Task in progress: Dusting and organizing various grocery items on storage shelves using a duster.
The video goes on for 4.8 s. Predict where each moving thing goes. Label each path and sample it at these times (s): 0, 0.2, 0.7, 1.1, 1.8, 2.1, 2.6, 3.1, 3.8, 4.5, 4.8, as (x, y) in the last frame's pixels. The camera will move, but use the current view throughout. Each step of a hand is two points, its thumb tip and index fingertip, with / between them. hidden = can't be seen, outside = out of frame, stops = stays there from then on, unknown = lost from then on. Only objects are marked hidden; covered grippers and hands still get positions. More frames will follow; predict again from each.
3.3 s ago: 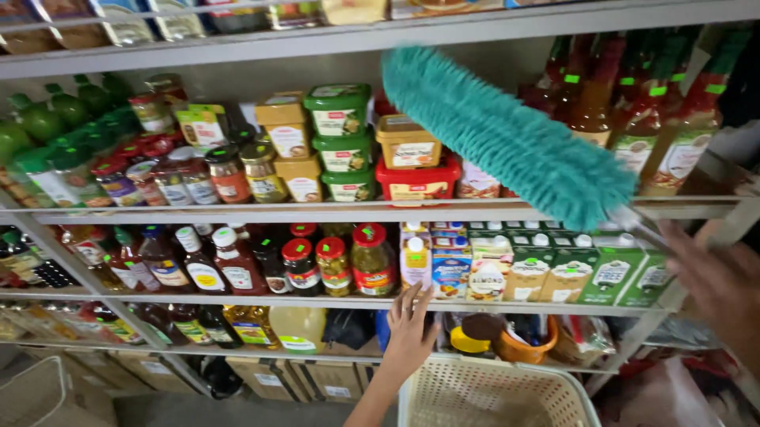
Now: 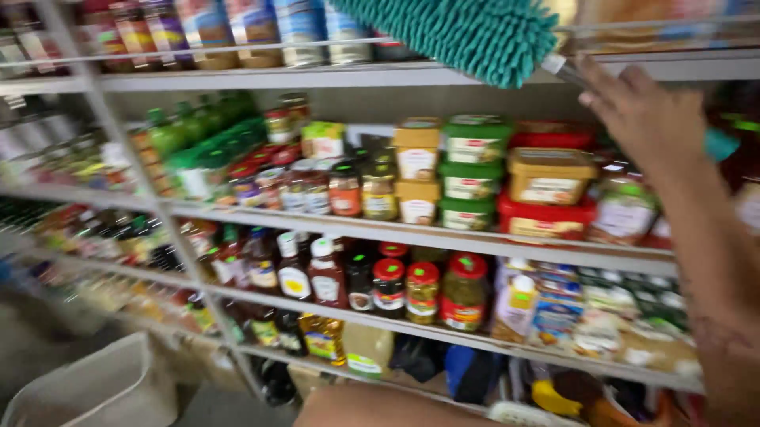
teal microfiber duster: (463, 30) (545, 63) outside (639, 162) (503, 207) (426, 223) (328, 176) (263, 130) (249, 125) (203, 158) (242, 170)
right hand: (589, 106)/(588, 69) (680, 176)/(691, 136) outside outside (632, 287)/(615, 258) (569, 277)/(542, 263) (404, 224)/(396, 196) (289, 164)/(287, 144) (238, 137)/(250, 139) (196, 219)/(205, 174) (254, 244)/(254, 213)

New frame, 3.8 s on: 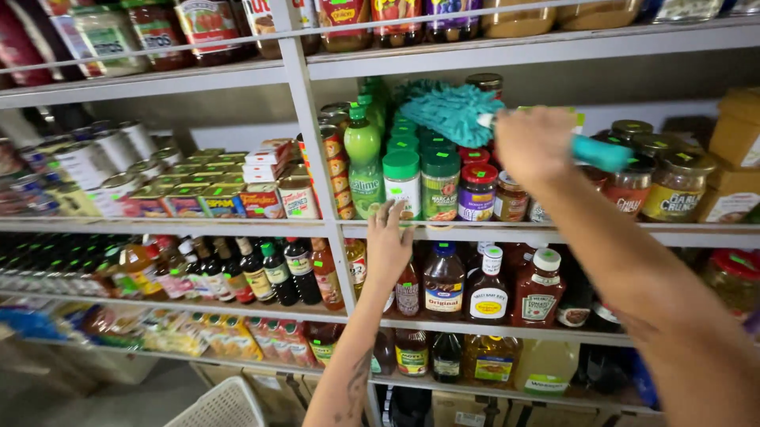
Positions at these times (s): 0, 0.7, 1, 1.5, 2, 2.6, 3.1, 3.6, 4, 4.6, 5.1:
teal microfiber duster: (457, 115) (451, 165) (484, 178) (451, 221) (423, 258) (216, 154) (222, 157) (217, 158) (217, 158) (217, 158) hidden
white and orange gelatine box: (268, 152) (268, 152) (268, 152) (268, 152) (268, 152) (268, 152) (268, 152) (286, 148) (203, 146) (374, 205) (502, 201)
white and orange gelatine box: (266, 164) (266, 164) (266, 164) (266, 164) (266, 164) (266, 164) (266, 164) (292, 159) (214, 161) (380, 220) (497, 214)
pair of white and orange gelatine boxes: (264, 176) (264, 176) (264, 176) (264, 176) (264, 176) (264, 176) (264, 176) (292, 169) (215, 175) (377, 233) (487, 223)
left hand: (411, 227)/(403, 204) (421, 233)/(397, 196) (421, 234)/(397, 196) (423, 241)/(398, 201) (384, 257)/(382, 238) (235, 221)/(233, 209) (213, 185)/(220, 182) (294, 151)/(287, 144) (224, 169)/(205, 139) (378, 230)/(379, 188) (500, 248)/(502, 185)
right hand: (510, 133)/(519, 134) (569, 264)/(551, 193) (632, 287)/(609, 241) unknown

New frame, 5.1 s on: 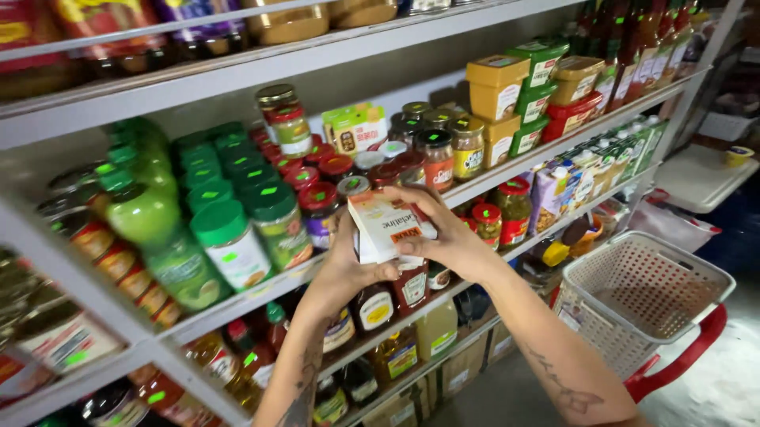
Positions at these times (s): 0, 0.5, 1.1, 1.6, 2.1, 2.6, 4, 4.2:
white and orange gelatine box: (387, 221) (428, 136) (431, 117) (426, 133) (424, 126) (419, 134) (420, 118) (423, 119)
white and orange gelatine box: (384, 235) (420, 154) (456, 167) (456, 170) (449, 173) (445, 173) (434, 166) (441, 166)
pair of white and orange gelatine boxes: (378, 249) (415, 166) (456, 182) (455, 185) (449, 188) (445, 188) (435, 182) (441, 183)
left hand: (406, 269)/(368, 201) (437, 177)/(391, 122) (464, 183)/(421, 136) (466, 179)/(419, 147) (460, 182)/(409, 151) (455, 187)/(409, 148) (439, 178)/(404, 144) (446, 174)/(400, 148)
right hand: (399, 248)/(392, 192) (445, 170)/(409, 107) (441, 141)/(408, 111) (434, 150)/(408, 128) (429, 147)/(400, 125) (424, 156)/(393, 137) (416, 144)/(386, 107) (416, 130)/(408, 108)

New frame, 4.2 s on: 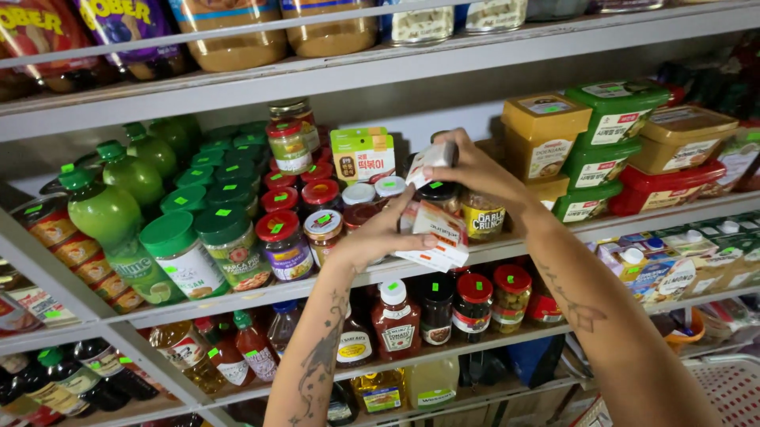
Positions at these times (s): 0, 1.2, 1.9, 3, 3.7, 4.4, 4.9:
white and orange gelatine box: (432, 164) (431, 182) (431, 182) (431, 182) (431, 182) (431, 182) (459, 183)
white and orange gelatine box: (438, 229) (426, 209) (456, 154) (431, 163) (431, 163) (430, 164) (455, 163)
pair of white and orange gelatine boxes: (432, 249) (422, 232) (386, 202) (399, 226) (404, 232) (408, 229) (428, 234)
left hand: (431, 244)/(408, 189) (411, 221)/(399, 174) (388, 197)/(391, 160) (411, 204)/(404, 173) (415, 209)/(409, 184) (415, 208)/(410, 181) (440, 216)/(436, 183)
right hand: (428, 172)/(436, 140) (440, 215)/(416, 183) (445, 182)/(437, 114) (435, 181)/(449, 146) (448, 178)/(449, 146) (464, 165)/(469, 134) (492, 171)/(489, 141)

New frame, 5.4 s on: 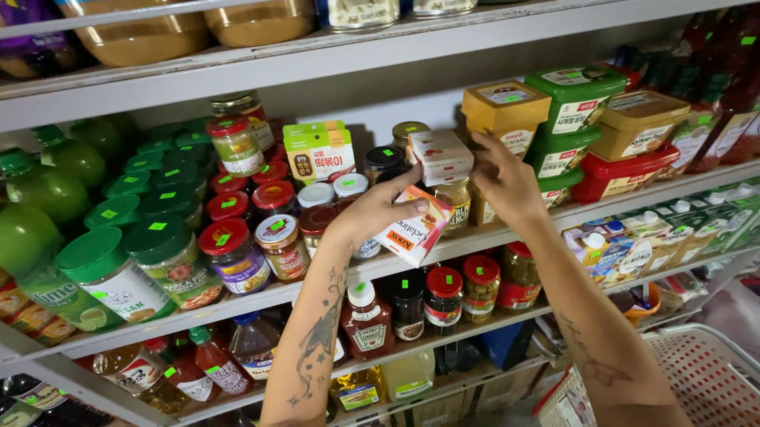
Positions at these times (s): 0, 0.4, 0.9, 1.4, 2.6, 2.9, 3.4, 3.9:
pair of white and orange gelatine boxes: (413, 225) (416, 231) (423, 231) (408, 217) (446, 137) (447, 118) (445, 139) (444, 138)
left hand: (428, 206)/(419, 171) (432, 212)/(422, 165) (437, 212)/(428, 168) (408, 191)/(410, 171) (450, 175)/(427, 112) (454, 137)/(418, 100) (451, 137)/(425, 120) (441, 137)/(423, 117)
right hand: (476, 175)/(478, 131) (481, 181)/(473, 147) (478, 183)/(469, 147) (472, 194)/(462, 178) (457, 176)/(492, 129) (480, 138)/(488, 121) (475, 146)/(479, 147) (476, 148)/(479, 152)

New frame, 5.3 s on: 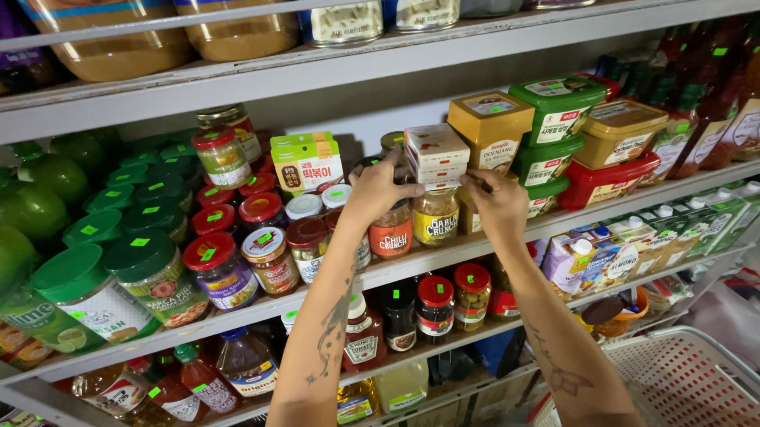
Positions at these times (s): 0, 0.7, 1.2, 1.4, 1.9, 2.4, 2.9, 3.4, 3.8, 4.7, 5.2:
white and orange gelatine box: (441, 183) (450, 185) (448, 189) (448, 188) (448, 184) (441, 187) (382, 199) (183, 244) (47, 258) (31, 264) (48, 258)
white and orange gelatine box: (439, 172) (449, 174) (448, 180) (448, 179) (448, 176) (440, 179) (377, 195) (145, 253) outside outside outside
pair of white and orange gelatine boxes: (437, 147) (444, 149) (444, 151) (444, 150) (442, 149) (436, 148) (374, 153) (187, 180) (91, 185) (93, 198) (100, 193)
left hand: (424, 193)/(398, 145) (437, 186)/(423, 161) (436, 167)/(425, 144) (432, 168)/(421, 144) (433, 187)/(412, 181) (422, 189)/(411, 174) (362, 200)/(347, 173) (183, 240)/(155, 202) (83, 247)/(56, 208) (75, 244)/(62, 226) (71, 252)/(54, 225)
right hand: (465, 180)/(469, 174) (472, 180)/(474, 177) (470, 171)/(477, 153) (467, 170)/(472, 154) (471, 177)/(476, 175) (458, 184)/(458, 179) (399, 191)/(402, 185) (237, 219)/(241, 209) (142, 232)/(157, 217) (125, 235)/(155, 224) (150, 237)/(171, 222)

